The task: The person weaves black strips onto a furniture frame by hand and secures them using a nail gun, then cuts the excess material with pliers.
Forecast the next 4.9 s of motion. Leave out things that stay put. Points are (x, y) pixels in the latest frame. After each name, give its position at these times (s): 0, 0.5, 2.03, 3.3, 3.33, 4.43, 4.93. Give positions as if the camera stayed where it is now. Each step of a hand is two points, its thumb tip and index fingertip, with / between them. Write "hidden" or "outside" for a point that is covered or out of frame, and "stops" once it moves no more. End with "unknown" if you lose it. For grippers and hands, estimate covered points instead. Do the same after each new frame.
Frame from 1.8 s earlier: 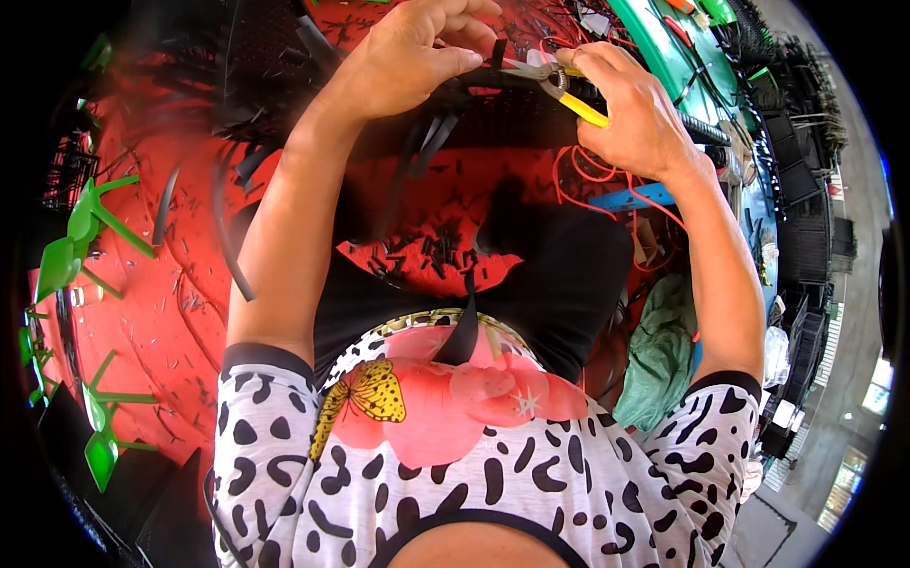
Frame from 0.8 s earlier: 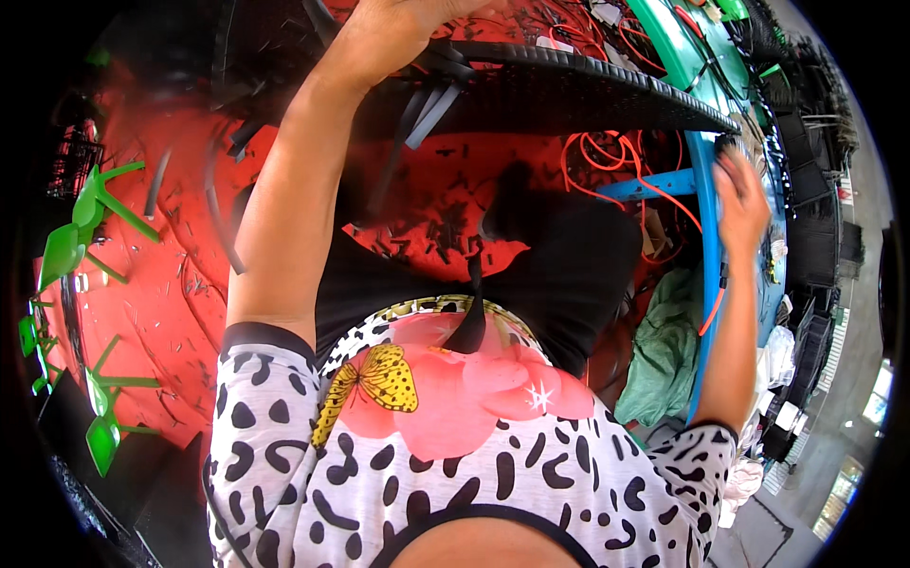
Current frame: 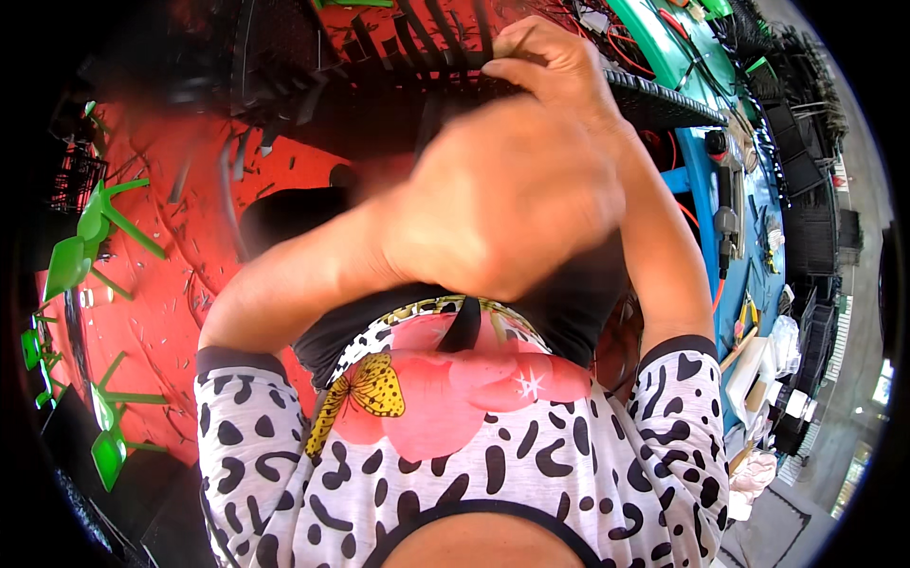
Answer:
black woven furniture frame: (427, 82) (435, 108) (488, 118) (498, 113) (498, 113) (488, 108) (481, 116)
left hand: (569, 212)/(591, 202) (537, 58)/(532, 53) (497, 105)/(483, 79) (488, 99)/(500, 89) (486, 99)/(500, 88) (470, 96)/(511, 62) (468, 91)/(498, 9)
right hand: (493, 60)/(496, 53) (537, 32)/(535, 48) outside/(523, 26) (501, 66)/(472, 49) (500, 67)/(472, 53) (508, 65)/(494, 53) (505, 99)/(513, 94)

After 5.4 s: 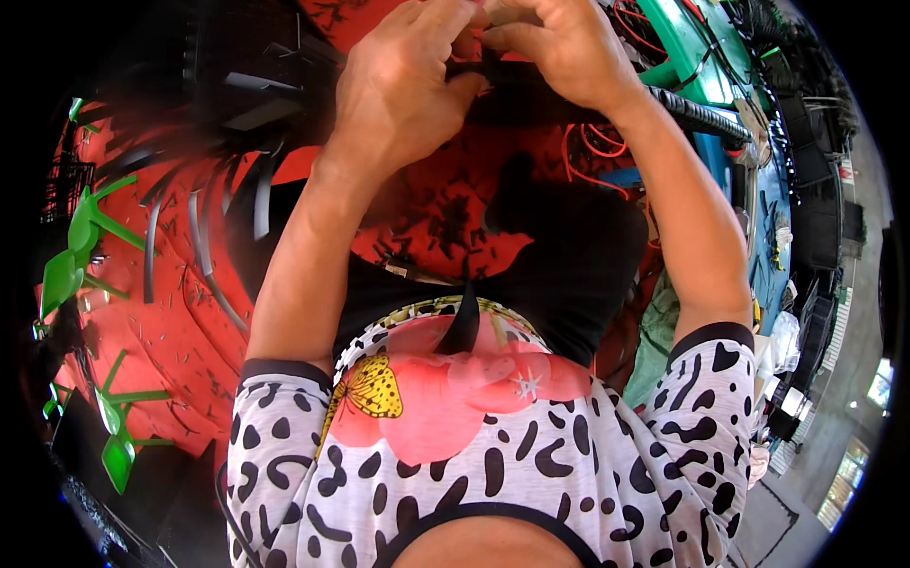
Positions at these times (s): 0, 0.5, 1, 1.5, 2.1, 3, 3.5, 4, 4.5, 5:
grey pneumatic nail gun: (745, 192) (745, 192) (745, 192) (735, 159) (705, 187) (641, 184) (637, 173) (752, 197) (728, 193) (728, 193)
black woven furniture frame: (483, 99) (494, 84) (502, 64) (483, 73) (514, 103) (298, 124) (289, 104) (504, 94) (511, 68) (507, 60)
left hand: (470, 77)/(480, 28) (460, 65)/(485, 45) (430, 20)/outside (472, 49)/(490, 7) (466, 70)/(489, 45) (502, 74)/(515, 25) (503, 84)/(520, 38) (496, 73)/(502, 14) (392, 16)/outside outside
right hand: (496, 34)/(498, 20) (512, 52)/(520, 10) (663, 61)/(693, 46) (729, 178)/(741, 180) (693, 258)/(689, 246) (632, 255)/(633, 245) (623, 241)/(624, 226) (742, 197)/(749, 186) (761, 224)/(777, 228) (738, 310)/(754, 296)

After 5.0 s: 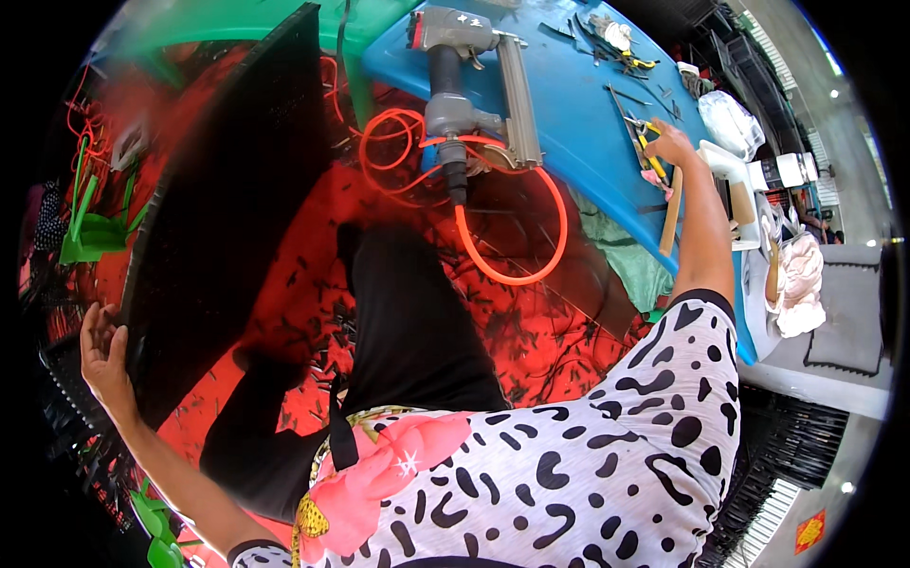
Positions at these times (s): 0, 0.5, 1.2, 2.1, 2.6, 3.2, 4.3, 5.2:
yellow-handled cutting pliers: (647, 131) (668, 112) (156, 285) (561, 159) (660, 156) stops
grey pneumatic nail gun: (466, 82) (466, 82) (466, 82) (466, 82) (478, 80) (518, 19) (489, 55) (489, 55)
black woven furniture frame: (213, 234) (176, 296) (167, 334) (188, 295) (195, 275) (160, 332) (184, 351) (203, 332)
left hand: (114, 325)/(98, 298) (133, 299)/(109, 271) (128, 308)/(120, 295) (137, 326)/(108, 289) (119, 328)/(101, 296) (112, 334)/(98, 297) (128, 318)/(117, 295) (198, 332)/(178, 327)
right hand: (647, 148)/(652, 116) (665, 114)/(682, 101) (203, 247)/(157, 224) (598, 112)/(638, 95) (479, 108)/(461, 49) (553, 46)/(547, 18) (158, 334)/(163, 317) (152, 329)/(165, 332)

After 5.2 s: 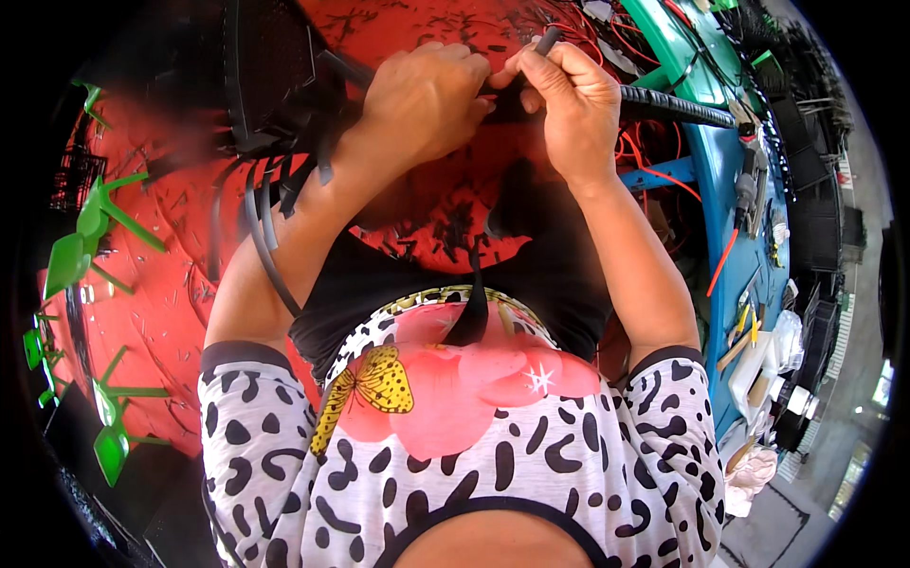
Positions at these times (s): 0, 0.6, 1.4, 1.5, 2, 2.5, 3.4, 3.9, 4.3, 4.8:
black woven furniture frame: (491, 106) (509, 107) (500, 89) (502, 85) (500, 80) (495, 89) (504, 100) (523, 93) (530, 89) (563, 87)
left hand: (480, 100)/(474, 75) (497, 90)/(481, 77) (480, 78)/(504, 52) (477, 75)/(501, 48) (461, 74)/(497, 47) (463, 77)/(496, 51) (484, 90)/(478, 65) (489, 85)/(497, 57) (476, 61)/(484, 40) (460, 46)/(466, 28)
right hand: (521, 49)/(519, 67) (550, 44)/(567, 76) (470, 28)/(478, 23) (484, 24)/(470, 10) (493, 43)/(468, 40) (498, 57)/(472, 42) (498, 53)/(500, 38) (479, 57)/(472, 44) (631, 93)/(643, 60) (738, 122)/(764, 125)

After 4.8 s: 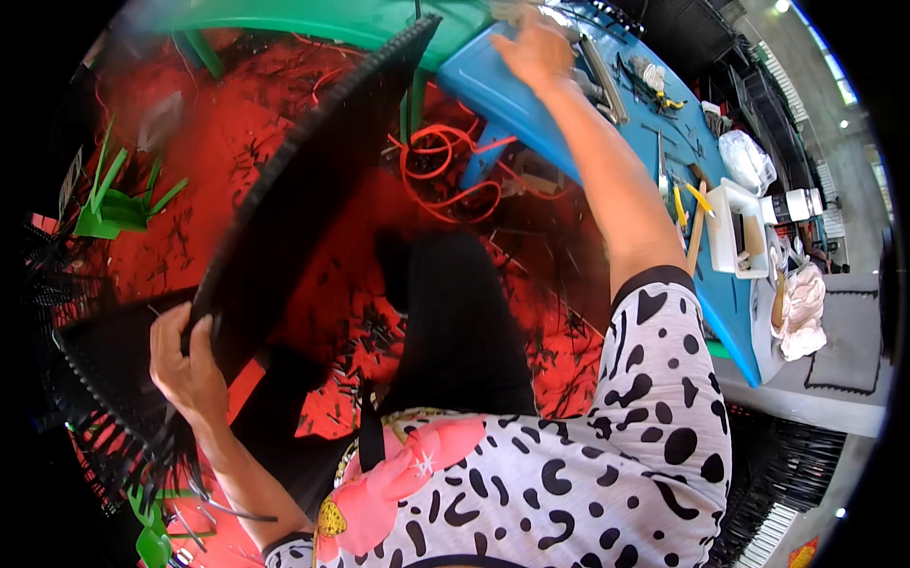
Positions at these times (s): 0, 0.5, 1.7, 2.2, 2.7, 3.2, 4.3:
grey pneumatic nail gun: (583, 64) (555, 49) (300, 320) (316, 314) (329, 315) (340, 296) (554, 104)
black woven furniture frame: (277, 248) (274, 268) (193, 398) (199, 400) (202, 400) (204, 402) (277, 267)
left hand: (197, 318)/(187, 304) (211, 347)/(202, 334) (252, 286)/(240, 271) (256, 288)/(246, 274) (257, 288)/(246, 275) (252, 294)/(247, 281) (207, 317)/(198, 292)
right hand: (489, 35)/(516, 6) (547, 60)/(570, 52) (371, 377)/(335, 330) (373, 379)/(359, 349) (376, 381)/(360, 350) (376, 374)/(387, 364) (555, 111)/(563, 94)

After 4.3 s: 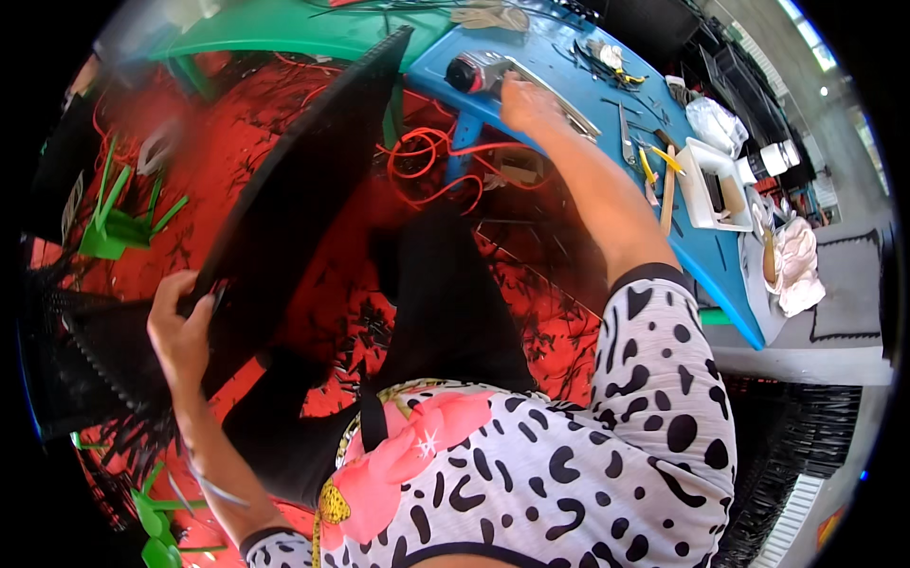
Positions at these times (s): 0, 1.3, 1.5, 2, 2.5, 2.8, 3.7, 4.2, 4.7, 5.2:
yellow-handled cutting pliers: (660, 156) (264, 186) (178, 283) (188, 272) (481, 188) (605, 177) (605, 177) (605, 177) (605, 177) hidden
grey pneumatic nail gun: (512, 88) (439, 125) (420, 137) stops
black woven furniture frame: (270, 241) (207, 305) (208, 311) (209, 310) (209, 310) (209, 310) (187, 339) (235, 311) (244, 303) (244, 295)
left hand: (206, 290)/(199, 266) (184, 290)/(168, 252) (194, 287)/(180, 249) (176, 290)/(164, 260) (138, 273)/(142, 247) (128, 277)/(139, 248) (200, 240)/(193, 228) (238, 282)/(221, 277) (249, 281)/(226, 271) (241, 284)/(219, 282)
right hand: (513, 94)/(520, 79) (359, 142)/(318, 108) (269, 213)/(232, 184) (283, 186)/(251, 166) (588, 96)/(603, 73) (255, 263)/(236, 255) (214, 256)/(213, 251) (219, 264)/(232, 280) (187, 286)/(224, 288) (170, 258)/(197, 235)

